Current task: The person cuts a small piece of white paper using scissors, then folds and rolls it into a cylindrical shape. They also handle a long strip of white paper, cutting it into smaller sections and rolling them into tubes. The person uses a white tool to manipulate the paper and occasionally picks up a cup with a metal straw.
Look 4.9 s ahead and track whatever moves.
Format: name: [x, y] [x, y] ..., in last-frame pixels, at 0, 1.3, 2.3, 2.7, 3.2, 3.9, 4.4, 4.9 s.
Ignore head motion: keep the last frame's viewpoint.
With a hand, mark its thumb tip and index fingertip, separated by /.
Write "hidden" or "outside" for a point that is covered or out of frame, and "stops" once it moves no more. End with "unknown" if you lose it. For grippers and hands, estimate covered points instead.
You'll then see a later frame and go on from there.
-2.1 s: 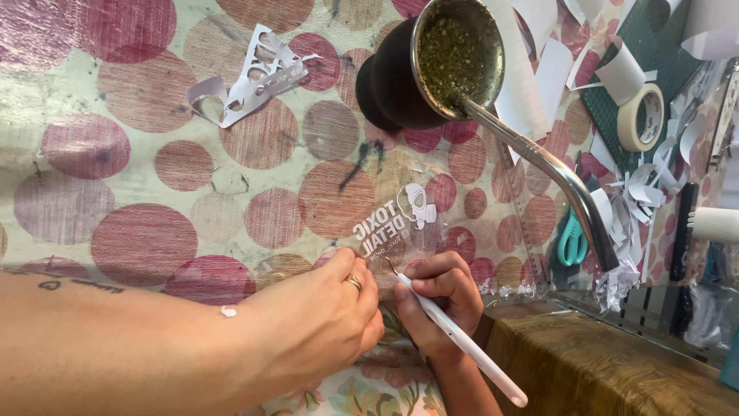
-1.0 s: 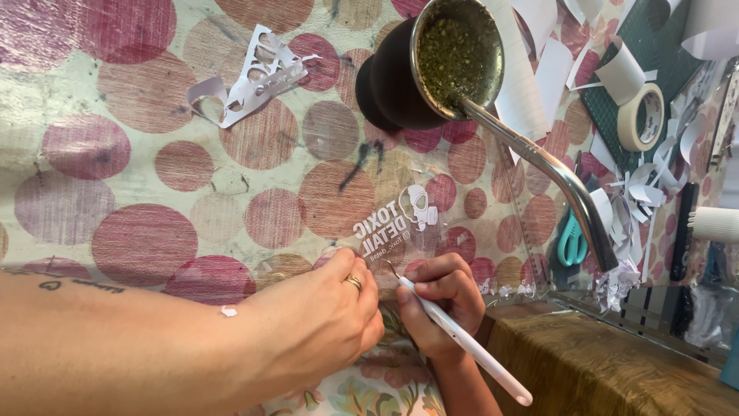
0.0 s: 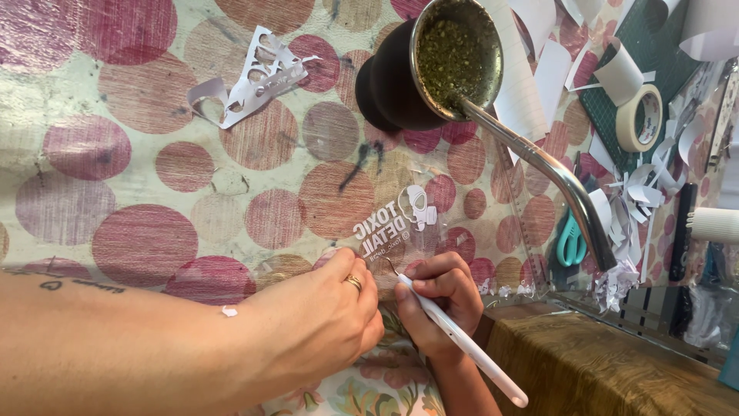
white weeding tool: [461, 337] [461, 337] [462, 337] [478, 338] [416, 336] [408, 329] [416, 319] [437, 296]
left hand: [338, 360]/[377, 303] [348, 332]/[377, 305] [347, 330]/[377, 302] [338, 336]/[373, 302] [326, 338]/[356, 309] [319, 332]/[346, 317] [318, 341]/[341, 324] [330, 320]/[330, 316]
right hand: [400, 285]/[422, 296] [400, 283]/[423, 296] [400, 285]/[422, 296] [438, 294]/[461, 297] [404, 271]/[403, 259] [402, 274]/[412, 273] [414, 272]/[424, 272] [473, 271]/[489, 256]

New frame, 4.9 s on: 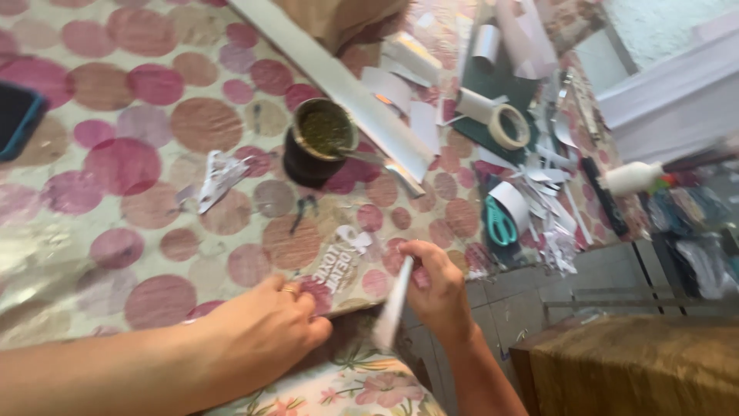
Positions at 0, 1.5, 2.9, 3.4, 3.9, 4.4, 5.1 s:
white weeding tool: [395, 300] [419, 196] stops
white backing paper piece: [512, 206] [418, 290] [344, 252] [344, 253] [345, 254] [343, 254] [336, 241]
left hand: [305, 334]/[307, 335] [405, 346]/[395, 271] [324, 274]/[319, 248] [324, 274]/[319, 248] [323, 276]/[319, 249] [322, 275]/[320, 251] [348, 292]/[354, 279]
right hand: [403, 265]/[403, 247] [422, 293]/[417, 273] [363, 234]/[368, 226] [363, 232]/[368, 223] [364, 232]/[368, 223] [364, 233]/[367, 225] [354, 264]/[335, 246]

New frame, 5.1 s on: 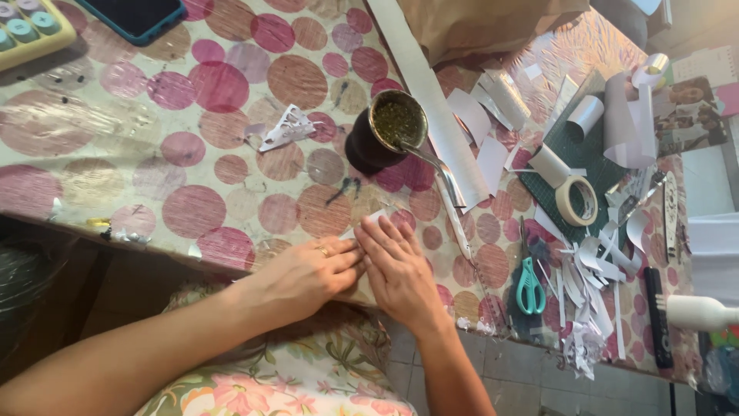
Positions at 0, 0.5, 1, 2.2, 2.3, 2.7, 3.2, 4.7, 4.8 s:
white backing paper piece: [360, 229] [359, 247] [374, 255] [387, 295] [385, 293] [379, 286] [379, 282] [404, 329] [411, 343]
left hand: [350, 279]/[361, 271] [318, 293]/[342, 275] [357, 305]/[366, 272] [390, 312]/[399, 288] [390, 307]/[399, 279] [384, 302]/[390, 268] [384, 305]/[387, 262] [388, 357]/[417, 312] [387, 368]/[422, 333]
right hand: [367, 256]/[357, 231] [387, 251]/[384, 220] [398, 259]/[405, 238] [462, 256]/[467, 248] [467, 263]/[466, 253] [492, 293]/[498, 277] [409, 324]/[417, 304] [482, 311]/[470, 288] [457, 323]/[445, 297]

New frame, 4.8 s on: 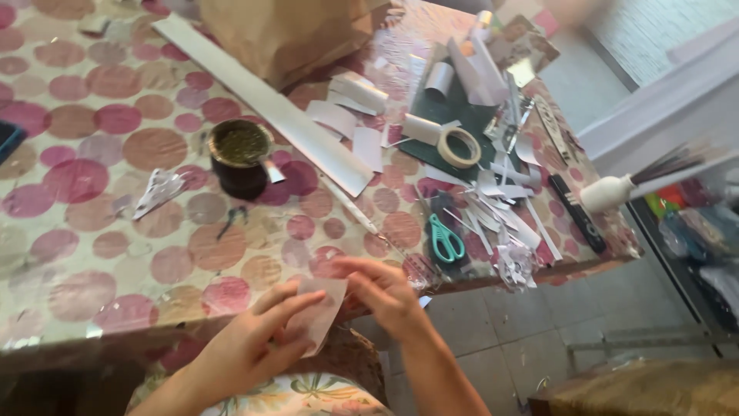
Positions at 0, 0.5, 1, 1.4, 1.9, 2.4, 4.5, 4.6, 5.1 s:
clear film with white logo decal: hidden [312, 312] [310, 309] [316, 313] [302, 316] [300, 325] hidden [207, 339] [184, 329]
white backing paper piece: [315, 313] [312, 311] [297, 311] [305, 316] [306, 314] [314, 310] hidden hidden [447, 190]
white backing paper piece: hidden hidden hidden hidden hidden hidden [424, 180] [378, 207] [279, 269]
left hand: [305, 345]/[320, 300] [298, 291]/[299, 276] [287, 297]/[286, 293] [293, 305]/[300, 303] [293, 306]/[295, 306] [298, 319]/[296, 322] [136, 360]/[118, 345] [174, 368]/[151, 352] [162, 358]/[142, 355]
right hand: [348, 278]/[333, 262] [337, 283]/[328, 282] [330, 284]/[324, 283] [335, 280]/[330, 279] [335, 286]/[323, 282] [329, 283]/[321, 276] [470, 186]/[470, 165] [423, 206]/[418, 187] [311, 255]/[310, 227]

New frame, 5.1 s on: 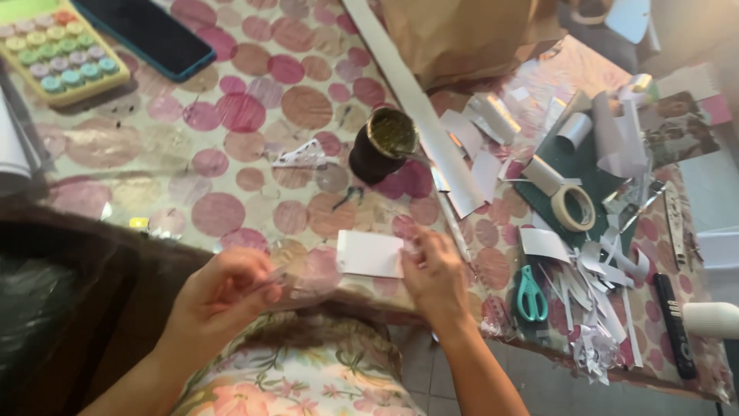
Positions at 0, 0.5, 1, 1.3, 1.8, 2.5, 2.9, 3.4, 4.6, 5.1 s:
clear film with white logo decal: [298, 278] [365, 268] [364, 244] [360, 248] [360, 249] [361, 246] [362, 239] [358, 250] [363, 245] [344, 263]
white backing paper piece: [372, 254] [360, 239] [360, 239] [357, 240] [357, 240] [356, 237] [358, 230] [355, 242] [361, 247] [342, 268]
left hand: [272, 295]/[260, 285] [340, 263]/[331, 258] [334, 266]/[335, 251] [332, 269]/[333, 256] [329, 270]/[329, 256] [343, 271]/[338, 253] [334, 261]/[339, 252] [328, 267]/[339, 249] [324, 260]/[349, 249] [320, 268]/[326, 258]
right hand: [405, 253]/[414, 227] [386, 272]/[395, 231] [388, 256]/[395, 243] [386, 252]/[391, 242] [390, 253]/[397, 239] [385, 252]/[395, 238] [336, 287]/[355, 233] [347, 295]/[381, 235] unknown

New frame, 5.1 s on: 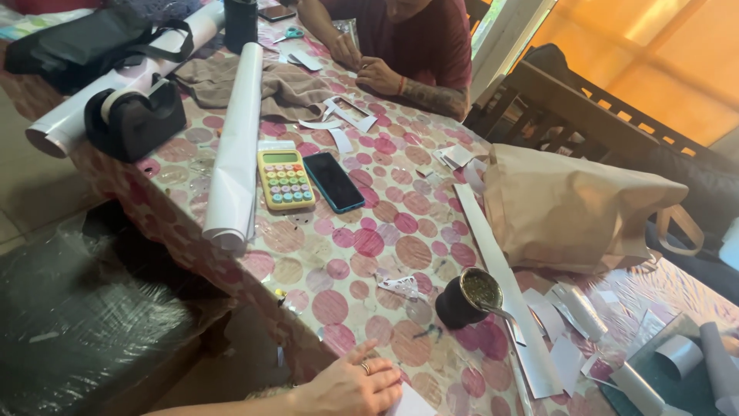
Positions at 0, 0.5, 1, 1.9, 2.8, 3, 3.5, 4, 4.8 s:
clear film with white logo decal: [412, 403] outside [449, 403] [440, 395] [444, 387] [447, 393] [446, 393] [453, 412] outside
white backing paper piece: [412, 403] outside [447, 402] [439, 395] [444, 387] [446, 393] [445, 392] [452, 411] outside
left hand: [390, 399]/[397, 392] outside outside/[451, 403] outside/[446, 383] [445, 415]/[447, 373] outside/[451, 377] outside/[450, 378] outside/[458, 396] outside

